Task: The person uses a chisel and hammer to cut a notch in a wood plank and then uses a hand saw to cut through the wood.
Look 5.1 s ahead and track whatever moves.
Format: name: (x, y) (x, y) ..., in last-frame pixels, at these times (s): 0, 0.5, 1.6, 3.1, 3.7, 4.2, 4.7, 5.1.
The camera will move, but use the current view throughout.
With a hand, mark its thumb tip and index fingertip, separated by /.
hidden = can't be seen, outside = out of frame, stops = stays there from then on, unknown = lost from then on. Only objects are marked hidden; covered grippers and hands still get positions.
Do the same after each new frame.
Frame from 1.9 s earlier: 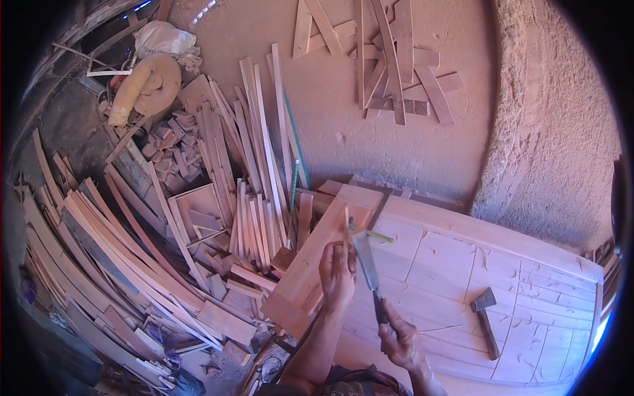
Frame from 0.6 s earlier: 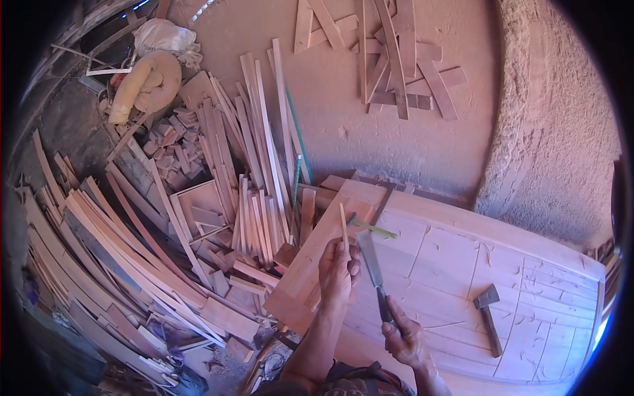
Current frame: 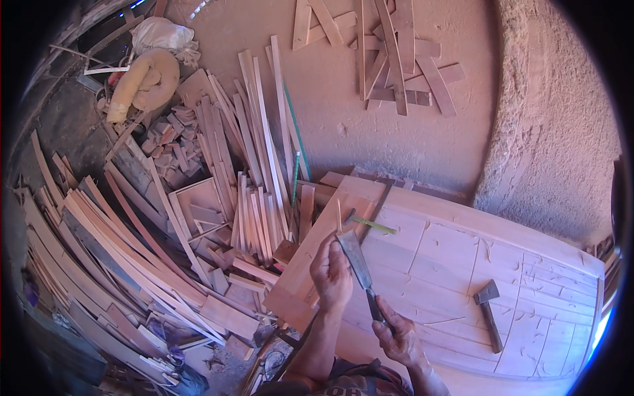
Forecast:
wide chisel with wooden handle: (368, 287) (369, 285) (396, 249) (381, 253) (383, 272) (388, 267) (419, 248) (414, 287)
thin wooden peg: (339, 218) (341, 214) (391, 250) (365, 243) (362, 218) (370, 223) (363, 219) (331, 218)
left hand: (342, 249)/(347, 238) (331, 238)/(340, 229) (380, 280)/(378, 261) (363, 267)/(366, 251) (360, 247)/(360, 231) (368, 242)/(364, 224) (361, 249)/(358, 234) (327, 222)/(329, 223)
right hand: (380, 320)/(384, 295) (382, 326)/(384, 299) (395, 292)/(402, 268) (385, 297)/(392, 271) (388, 312)/(393, 287) (390, 311)/(396, 285) (414, 286)/(425, 268) (420, 322)/(429, 315)

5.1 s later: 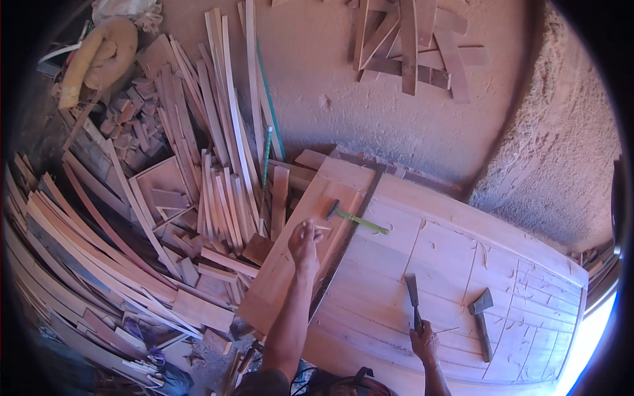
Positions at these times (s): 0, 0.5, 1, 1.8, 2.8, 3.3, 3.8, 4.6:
wide chisel with wooden handle: (416, 309) (394, 274) stops
green-handled hammer: (358, 220) (358, 220) (358, 220) (349, 165) (347, 173) (370, 154) (352, 182) (349, 168)
thin wooden peg: (320, 228) (330, 179) (332, 179) (338, 176) stops
left hand: (310, 222)/(312, 222) (329, 177)/(330, 175) (330, 179)/(331, 178) (342, 177)/(342, 174) (313, 192)/(310, 191) (316, 198)/(314, 194) (313, 195)/(309, 203) (314, 193)/(311, 199)
right hand: (413, 332)/(421, 323) (427, 309)/(432, 298) (364, 232)/(363, 215) (359, 186)/(357, 164) (358, 189)/(355, 170) (362, 177)/(365, 154) (362, 200)/(357, 184) (355, 190)/(354, 167)

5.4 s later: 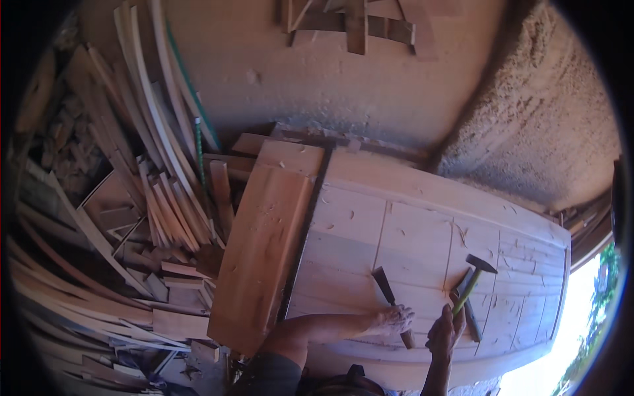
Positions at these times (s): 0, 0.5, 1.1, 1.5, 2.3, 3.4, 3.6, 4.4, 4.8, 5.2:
wide chisel with wooden handle: (392, 305) (334, 186) (314, 166) (317, 170) (234, 177) (229, 170) (233, 170) (184, 214) (285, 276) (422, 336)
green-handled hammer: (468, 288) (449, 249) (381, 226) (395, 211) (344, 198) (187, 167) (174, 160) (327, 187) (382, 286) (384, 301)
left hand: (400, 327)/(404, 324) (360, 198)/(362, 192) (336, 178)/(336, 168) (338, 182)/(339, 173) (229, 170)/(225, 172) (239, 158)/(237, 163) (244, 158)/(242, 162) (192, 215)/(190, 216) (321, 285)/(312, 271) (392, 363)/(412, 357)
right hand: (448, 306)/(450, 297) (435, 269)/(436, 257) (381, 241)/(384, 230) (390, 218)/(393, 210) (347, 217)/(352, 196) (198, 159)/(191, 162) (190, 153)/(187, 152) (350, 194)/(338, 183) (387, 307)/(392, 293) (409, 334)/(405, 325)

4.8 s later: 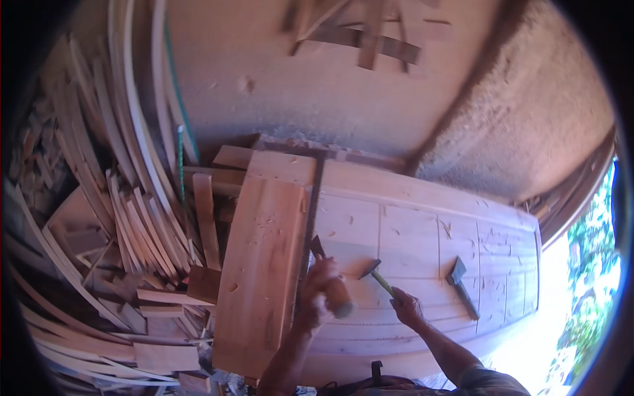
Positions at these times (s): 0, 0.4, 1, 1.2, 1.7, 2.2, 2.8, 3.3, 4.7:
wide chisel with wooden handle: (328, 274) (435, 316) (447, 294) (441, 293) stops
green-handled hammer: (383, 283) (391, 295) stops
left hand: (344, 285)/(339, 271) (410, 352)/(428, 340) (319, 381)/(307, 377) outside (253, 388)/(250, 392) (254, 392)/outside (261, 394)/outside (257, 391)/outside (258, 369)/(255, 376)
right hand: (391, 302)/(393, 289) (421, 320)/(414, 313) (439, 296)/(441, 287) (437, 294)/(440, 285) (441, 290)/(446, 282) (440, 293)/(445, 285) (437, 298)/(442, 288) (437, 299)/(442, 289) (433, 298)/(437, 290)

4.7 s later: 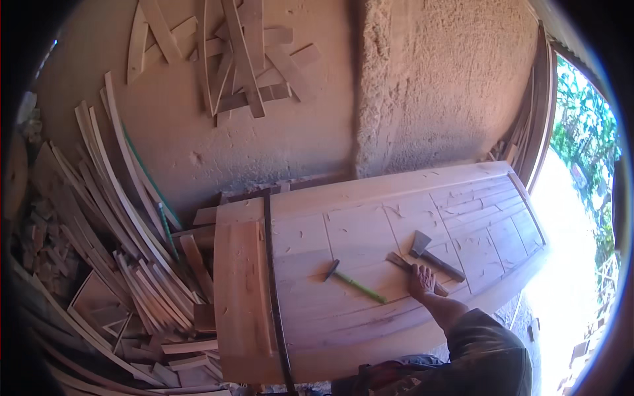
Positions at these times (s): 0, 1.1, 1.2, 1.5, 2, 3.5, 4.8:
long metal bar clamp: (273, 292) (273, 292) (273, 292) (273, 292) (273, 292) (273, 292) (273, 329)
left hand: (273, 384)/(272, 392) outside outside outside outside outside (300, 393)/(287, 392)
right hand: (413, 278)/(414, 270) (417, 276)/(418, 266) (418, 276)/(419, 266) (417, 270)/(418, 262) (418, 265)/(420, 257) (417, 270)/(418, 262) (325, 321)/(318, 307)

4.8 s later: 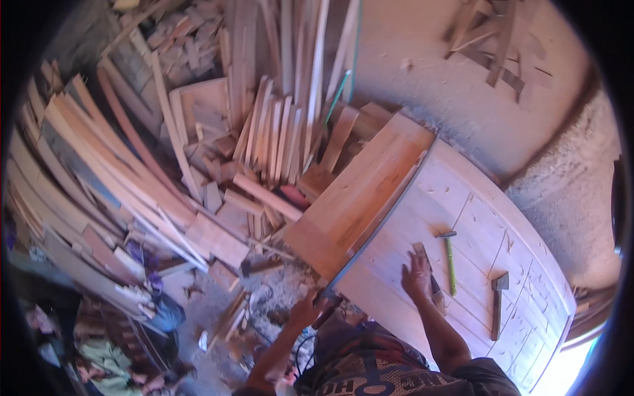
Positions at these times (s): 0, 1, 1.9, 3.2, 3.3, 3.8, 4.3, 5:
long metal bar clamp: (374, 234) (383, 215) (359, 204) (215, 188) (219, 168) (282, 119) (309, 102) (314, 104)
left hand: (326, 300)/(315, 290) (329, 304)/(318, 307) (303, 299)/(290, 299) (155, 152)/(162, 168) (182, 124)/(185, 138) (282, 52)/(278, 65) (251, 117)/(239, 102) (251, 312)/(253, 313)
right hand: (405, 267)/(412, 252) (364, 228)/(364, 229) (358, 202)/(351, 204) (256, 183)/(248, 189) (260, 178)/(251, 186) (293, 136)/(296, 135) (305, 90)/(309, 96) (289, 136)/(289, 133)

